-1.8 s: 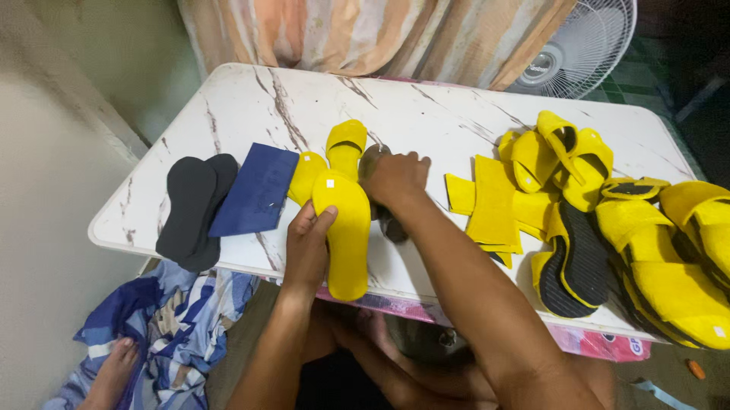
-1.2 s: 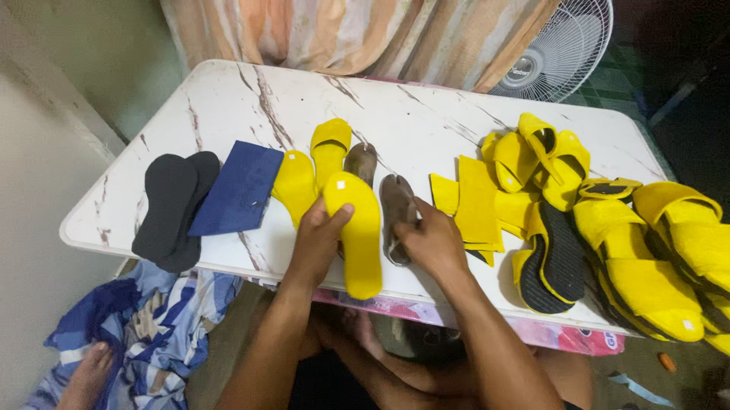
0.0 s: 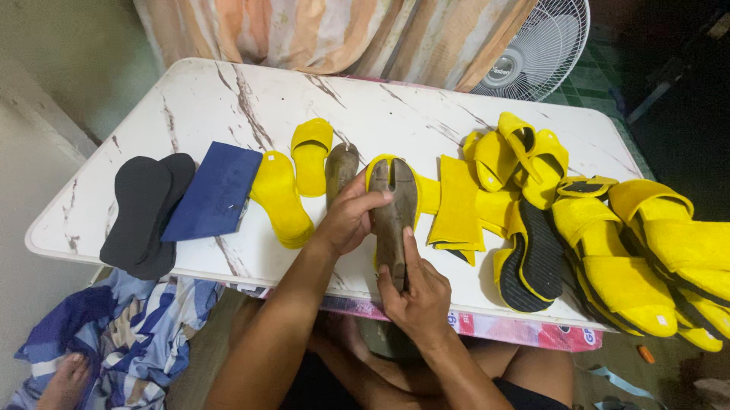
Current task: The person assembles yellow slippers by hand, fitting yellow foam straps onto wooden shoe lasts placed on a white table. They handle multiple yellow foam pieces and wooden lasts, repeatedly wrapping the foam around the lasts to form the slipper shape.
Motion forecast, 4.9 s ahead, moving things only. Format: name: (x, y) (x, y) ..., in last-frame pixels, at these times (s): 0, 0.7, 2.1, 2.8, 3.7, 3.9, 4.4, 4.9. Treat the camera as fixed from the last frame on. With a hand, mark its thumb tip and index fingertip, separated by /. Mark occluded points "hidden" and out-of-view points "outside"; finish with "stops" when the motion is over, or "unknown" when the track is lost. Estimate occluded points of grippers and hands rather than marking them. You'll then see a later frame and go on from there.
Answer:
yellow foam insole: (390, 214) (388, 219) (392, 242) (389, 214) (394, 206) (395, 207) (391, 207) (388, 205)
wooden shoe last: (394, 220) (392, 226) (393, 245) (391, 218) (391, 205) (392, 206) (390, 210) (387, 216)
yellow foam strap: (456, 200) (455, 197) (435, 202) (428, 145) (354, 238) (356, 242) (333, 227) (515, 179)
pile of yellow foam straps: (460, 210) (458, 212) (422, 245) (446, 227) stops
left hand: (385, 195)/(395, 165) (391, 200)/(400, 175) (399, 199)/(409, 203) (392, 180)/(396, 154) (389, 195)/(399, 176) (391, 199)/(394, 181) (386, 184)/(389, 172) (382, 183)/(388, 165)
right hand: (385, 268)/(410, 226) (441, 221)/(478, 209) (452, 207)/(446, 210) (465, 156)/(467, 149) (408, 230)/(403, 222) (409, 229)/(406, 220) (376, 259)/(375, 242) (500, 236)/(506, 226)

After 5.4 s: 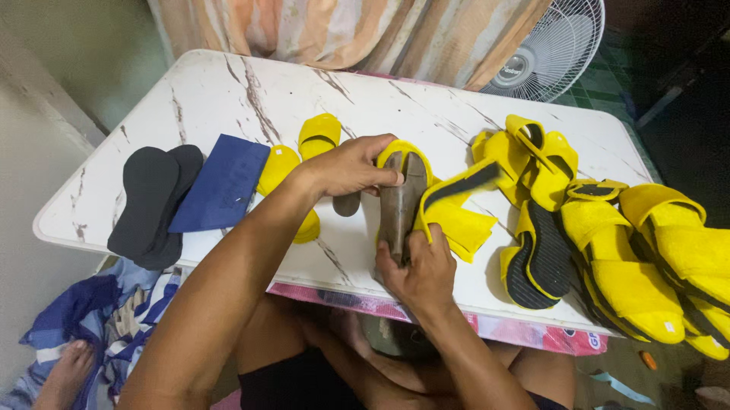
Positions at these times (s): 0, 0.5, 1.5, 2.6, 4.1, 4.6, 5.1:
wooden shoe last: (399, 207) (405, 200) (403, 201) (399, 200) (400, 227) stops
yellow foam strap: (447, 191) (447, 178) (443, 175) (395, 230) (380, 204) stops
left hand: (400, 180)/(404, 164) (404, 174)/(414, 163) (401, 168)/(410, 159) (395, 171)/(400, 168) (396, 177)/(404, 170) (394, 174)/(400, 170) (395, 195)/(405, 172)
right hand: (384, 244)/(410, 247) (389, 241)/(414, 243) (388, 240)/(413, 245) (423, 228)/(420, 221) (428, 178)/(435, 179) (421, 187)/(424, 179) (408, 189)/(435, 169)

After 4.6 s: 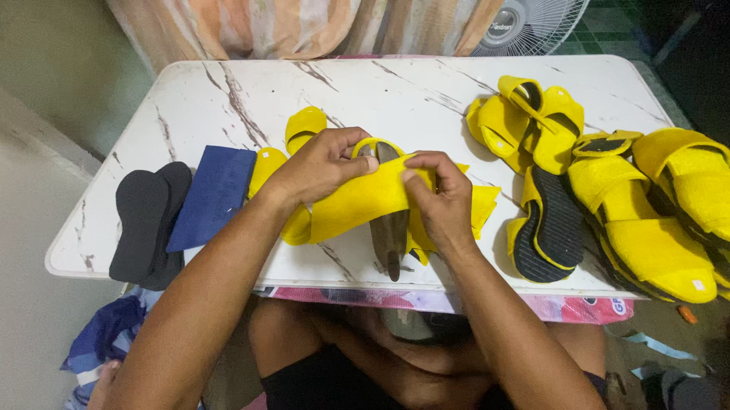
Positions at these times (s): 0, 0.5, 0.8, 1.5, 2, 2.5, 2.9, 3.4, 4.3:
left hand: (375, 165)/(382, 160) (379, 187)/(387, 161) (378, 188)/(386, 162) (381, 188)/(386, 162) (382, 189)/(389, 164) (386, 190)/(392, 163) (375, 184)/(381, 160) stops
right hand: (406, 174)/(408, 166) (393, 179)/(418, 154) (401, 180)/(428, 145) (431, 167)/(428, 164) (423, 165)/(417, 163) (408, 169)/(390, 159) (423, 179)/(403, 182) (399, 191)/(380, 186) (434, 173)/(396, 168)

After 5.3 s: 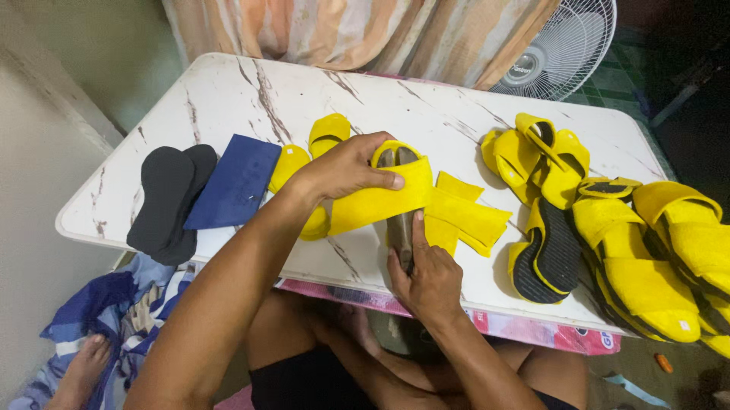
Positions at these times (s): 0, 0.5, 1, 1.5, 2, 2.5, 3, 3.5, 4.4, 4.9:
yellow foam insole: (399, 199) (410, 196) (410, 197) (416, 199) (416, 197) (414, 205) (413, 211) (414, 215) stops
wooden shoe last: (399, 214) (408, 211) (409, 213) (414, 216) (413, 212) (411, 216) (409, 221) (410, 229) stops
yellow foam strap: (382, 197) (394, 195) (394, 196) (396, 201) (405, 190) (418, 188) (419, 191) (423, 202) stops
left hand: (401, 185)/(407, 158) (413, 184)/(420, 154) (413, 184)/(420, 156) (414, 189)/(420, 129) (410, 181)/(393, 154) (399, 164)/(404, 162) (391, 164)/(396, 165) (404, 171)/(410, 173) (404, 169)/(415, 171) (401, 169)/(406, 172)
right hand: (392, 256)/(422, 211) (398, 249)/(429, 205) (398, 249)/(429, 206) (419, 160)/(415, 150) (423, 157)/(420, 155) (448, 160)/(441, 153) (448, 167)/(441, 159) (447, 176)/(440, 166) (455, 175)/(447, 165) (460, 175)/(452, 166)

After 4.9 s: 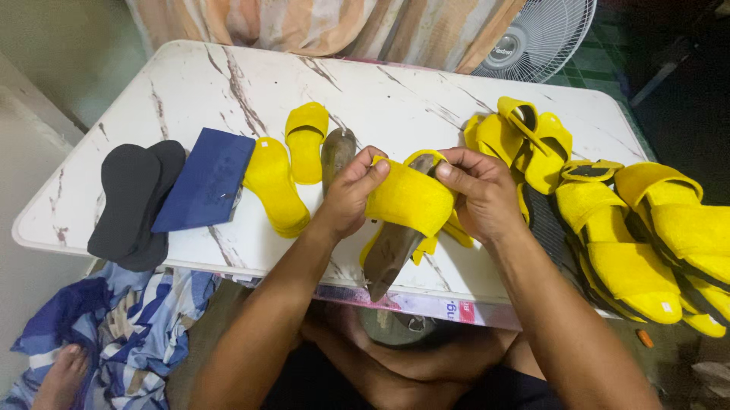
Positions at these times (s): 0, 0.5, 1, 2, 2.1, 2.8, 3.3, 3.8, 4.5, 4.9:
yellow foam insole: (399, 214) (403, 215) (399, 222) (417, 215) (418, 215) (410, 213) (407, 208) (430, 181) (409, 217) (414, 222)
wooden shoe last: (397, 230) (400, 231) (398, 238) (423, 231) (424, 231) (405, 231) (401, 230) (402, 204) hidden hidden
yellow foam strap: (411, 198) (413, 204) (412, 208) (439, 194) (440, 194) (418, 204) (413, 204) (413, 174) (409, 192) (416, 200)
left hand: (383, 164)/(388, 167) (400, 167)/(407, 166) (407, 165)/(424, 171) (403, 194)/(424, 197) (408, 205)/(433, 206) (414, 210)/(423, 175) (419, 220)/(421, 176) (396, 179)/(387, 126) (383, 175)/(408, 163) (407, 186)/(418, 172)
right hand: (443, 170)/(435, 160) (437, 172)/(429, 161) (435, 175)/(424, 168) (478, 160)/(466, 150) (477, 160)/(464, 150) (437, 173)/(429, 162) (473, 173)/(449, 158) (411, 234)/(430, 190) (436, 184)/(416, 169) (429, 190)/(427, 169)

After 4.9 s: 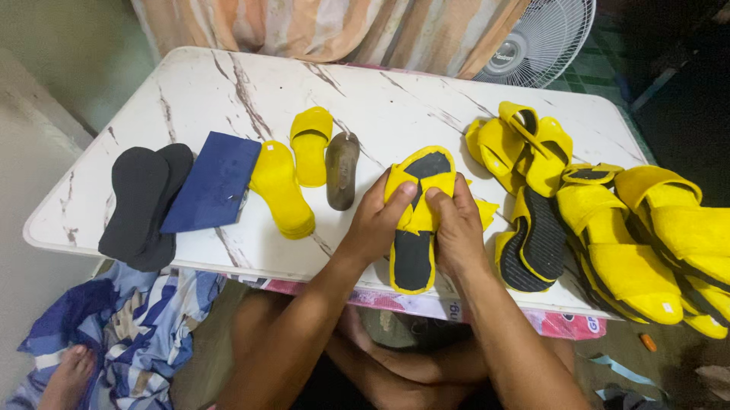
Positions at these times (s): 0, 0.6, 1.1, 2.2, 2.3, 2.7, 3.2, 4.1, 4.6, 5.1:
yellow foam insole: (416, 221) (415, 225) (412, 232) (348, 171) (358, 178) (377, 207) (384, 211) (413, 217) (412, 207) (381, 170)
wooden shoe last: hidden hidden hidden (428, 220) (452, 201) (453, 202) (461, 200) stops
yellow foam strap: (419, 199) (414, 202) (410, 215) (345, 143) (356, 155) (381, 193) (393, 200) (411, 220) (418, 201) (387, 149)
left hand: (410, 186)/(421, 173) (419, 221)/(415, 178) (397, 184)/(407, 181) (301, 136)/(361, 122) (311, 141)/(376, 131) (341, 164)/(399, 163) (355, 175)/(404, 183) (399, 213)/(403, 191) (406, 214)/(407, 198) (369, 195)/(343, 151)
right hand: (431, 190)/(429, 170) (440, 184)/(420, 176) (435, 182)/(411, 179) (435, 261)/(464, 245) (450, 232)/(477, 219) (435, 213)/(461, 180) (391, 241)/(428, 184) (424, 230)/(442, 208) (423, 219)/(437, 194) (389, 188)/(428, 140)

